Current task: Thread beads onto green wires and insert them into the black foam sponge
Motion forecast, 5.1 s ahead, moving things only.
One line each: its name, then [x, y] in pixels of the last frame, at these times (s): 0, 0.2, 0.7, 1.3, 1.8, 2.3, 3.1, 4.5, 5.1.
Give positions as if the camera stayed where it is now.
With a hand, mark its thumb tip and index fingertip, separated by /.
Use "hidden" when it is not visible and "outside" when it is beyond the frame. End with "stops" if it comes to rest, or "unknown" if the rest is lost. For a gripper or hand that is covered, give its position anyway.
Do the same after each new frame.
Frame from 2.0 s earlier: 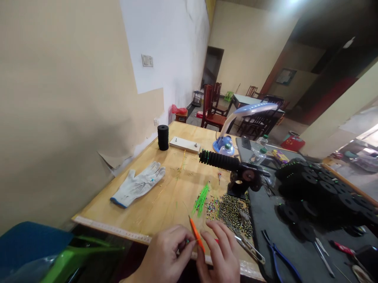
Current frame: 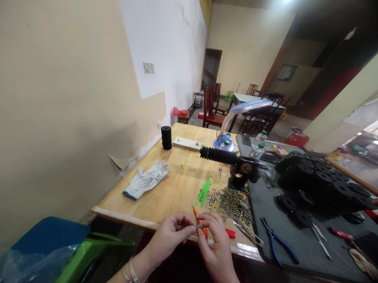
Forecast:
red lighter: [229, 233] [229, 233] [229, 233] [229, 233] [229, 233] [229, 233] [229, 233] [213, 233] [210, 230]
thin green wire: [197, 226] [197, 226] [197, 229] [198, 227] [195, 232] [187, 239] hidden [207, 209] [209, 210]
left hand: [199, 229]/[194, 229] [197, 226]/[195, 227] [199, 230]/[194, 233] [198, 234]/[194, 235] [194, 235]/[192, 237] [183, 240]/[187, 241] [197, 202]/[196, 203] [207, 210]/[206, 209] [209, 210]/[208, 211]
right hand: [201, 229]/[198, 232] [202, 231]/[199, 234] [202, 230]/[198, 234] [202, 225]/[201, 230] [199, 230]/[199, 234] [228, 228]/[226, 229] [248, 239]/[245, 238] [217, 216]/[208, 227] [211, 216]/[205, 227]

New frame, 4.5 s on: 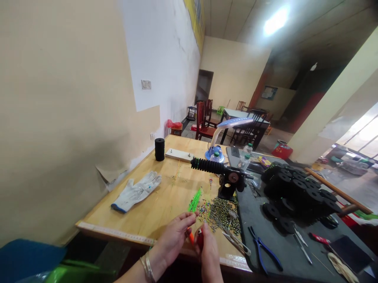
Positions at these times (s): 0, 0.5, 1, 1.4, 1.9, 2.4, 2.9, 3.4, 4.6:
red lighter: [200, 239] [198, 237] [198, 237] [202, 236] [206, 243] [211, 242] [215, 241] stops
thin green wire: [196, 216] [198, 217] [198, 216] [197, 216] [196, 222] [197, 229] [169, 238] [108, 242] [121, 253]
left hand: [196, 217]/[195, 217] [198, 217]/[197, 219] [198, 217]/[196, 219] [197, 217]/[195, 219] [193, 221]/[197, 221] [196, 230]/[198, 231] [170, 240]/[169, 239] [108, 250]/[112, 250] [125, 255]/[124, 255]
right hand: [205, 224]/[196, 236] [199, 224]/[194, 236] [202, 221]/[196, 236] [206, 219]/[200, 236] [204, 240]/[207, 243] [204, 223]/[195, 229] [165, 225]/[169, 235] [148, 229]/[146, 228] [144, 242]/[135, 237]

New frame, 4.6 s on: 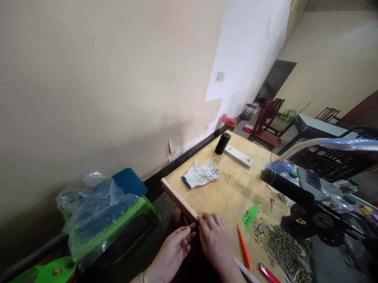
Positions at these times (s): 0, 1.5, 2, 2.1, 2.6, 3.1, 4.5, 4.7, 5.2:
thin green wire: [187, 224] [230, 255] [228, 246] [226, 241] stops
left hand: [191, 229]/[189, 227] [214, 279]/outside [222, 250]/[218, 252] [222, 238]/[217, 240] [230, 238]/[226, 244] stops
right hand: [203, 227]/[197, 218] [227, 229]/[224, 237] [244, 235]/[238, 241] [239, 241]/[233, 249] [230, 249]/[222, 258] [230, 246]/[223, 256] stops

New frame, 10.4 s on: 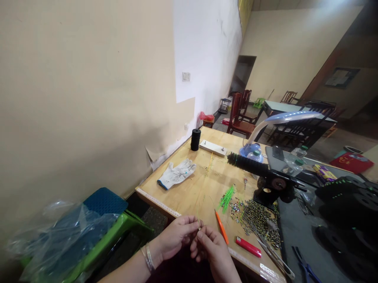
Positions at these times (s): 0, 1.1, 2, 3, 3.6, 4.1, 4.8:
left hand: [203, 222]/[200, 230] [199, 222]/[195, 224] [199, 222]/[196, 217] [200, 219]/[196, 215] stops

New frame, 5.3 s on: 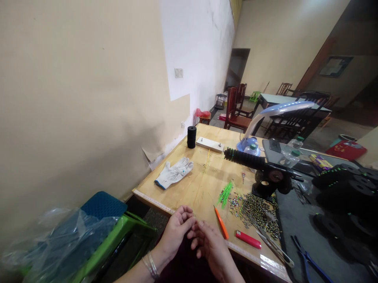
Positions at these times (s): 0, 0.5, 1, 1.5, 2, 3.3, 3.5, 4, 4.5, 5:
thin green wire: [196, 222] [196, 223] [196, 221] [194, 218] [186, 221] [183, 214] [182, 213] [183, 217] [185, 219] [187, 218]
left hand: [198, 216]/[192, 214] [198, 217]/[193, 212] [198, 214]/[194, 210] [196, 211]/[194, 206] [191, 205]/[190, 201] [182, 195]/[182, 192] [182, 194]/[182, 191] [183, 195]/[183, 192] [186, 201]/[187, 198] [189, 212]/[192, 212]
right hand: [199, 219]/[193, 228] [195, 222]/[197, 232] [195, 221]/[198, 230] [194, 216]/[196, 226] [191, 210]/[194, 219] [180, 201]/[185, 209] [179, 204]/[181, 208] [180, 206]/[183, 211] [182, 210]/[183, 210] [198, 188]/[196, 193]

